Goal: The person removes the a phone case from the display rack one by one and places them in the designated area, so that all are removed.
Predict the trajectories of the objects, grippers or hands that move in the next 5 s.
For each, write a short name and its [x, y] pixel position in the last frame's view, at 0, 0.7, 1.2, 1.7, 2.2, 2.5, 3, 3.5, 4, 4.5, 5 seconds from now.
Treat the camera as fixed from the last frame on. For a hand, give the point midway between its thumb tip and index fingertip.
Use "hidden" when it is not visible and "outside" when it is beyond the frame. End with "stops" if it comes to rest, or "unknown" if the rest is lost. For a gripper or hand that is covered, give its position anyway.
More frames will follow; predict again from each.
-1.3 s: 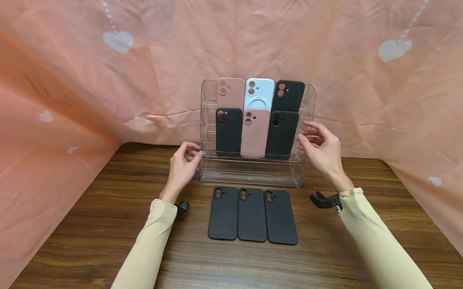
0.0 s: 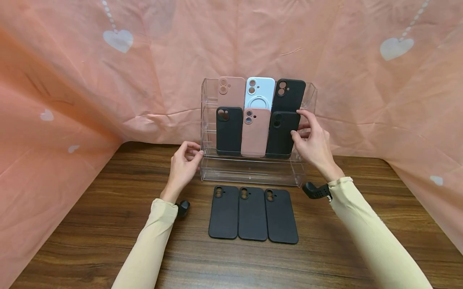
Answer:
black phone case with oval camera cutout: [283, 134] [284, 136] [287, 131] [291, 131] [295, 144] [297, 153] [298, 170] [300, 183] [307, 195] [313, 206] [315, 210]
right hand: [300, 120] [303, 126] [307, 121] [313, 121] [318, 133] [320, 142] [318, 158] [321, 169] [325, 179] [330, 186] [331, 189]

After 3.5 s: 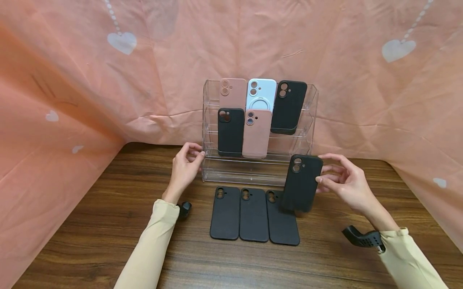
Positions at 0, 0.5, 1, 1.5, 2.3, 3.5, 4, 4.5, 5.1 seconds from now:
black phone case with oval camera cutout: [301, 184] [308, 197] [314, 207] [317, 211] [312, 212] [311, 219] stops
right hand: [322, 170] [326, 180] [331, 188] [332, 191] [325, 194] [319, 204] [319, 205] [319, 201] [323, 182]

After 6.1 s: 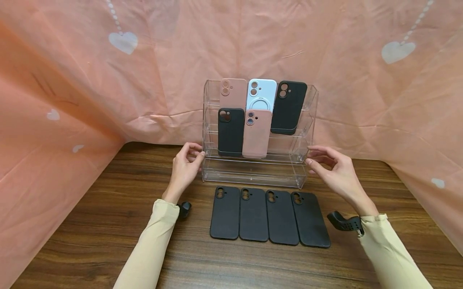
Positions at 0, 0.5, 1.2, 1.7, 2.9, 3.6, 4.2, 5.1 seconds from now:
pink phone case: [257, 133] [257, 133] [257, 133] [257, 133] [257, 134] [258, 133] [263, 128] [273, 142]
right hand: [312, 156] [304, 148] [293, 141] [284, 134] [274, 132] [275, 131] [280, 129] [290, 143]

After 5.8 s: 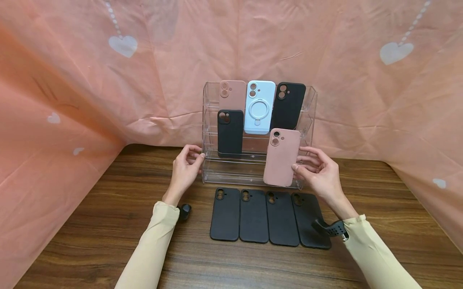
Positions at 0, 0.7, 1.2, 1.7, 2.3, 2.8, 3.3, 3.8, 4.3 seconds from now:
pink phone case: [281, 157] [291, 169] [302, 177] [313, 182] [324, 188] [334, 198] [342, 207] [340, 215] [339, 217]
right hand: [300, 158] [309, 170] [321, 176] [333, 181] [344, 189] [354, 197] [363, 204] [358, 210] [350, 214]

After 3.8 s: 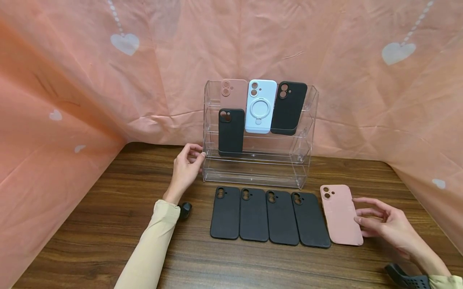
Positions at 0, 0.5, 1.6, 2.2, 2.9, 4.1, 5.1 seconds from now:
right hand: [358, 209] [350, 214] [350, 220] [349, 204] [348, 179] [314, 149] [274, 137]

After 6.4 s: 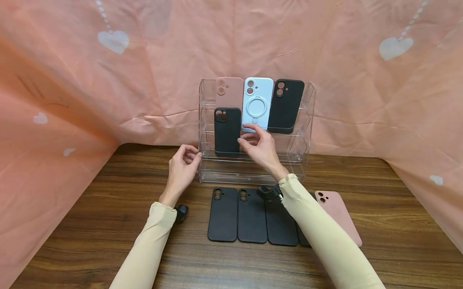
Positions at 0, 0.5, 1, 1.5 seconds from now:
right hand: [244, 133] [242, 133] [245, 126] [249, 124]

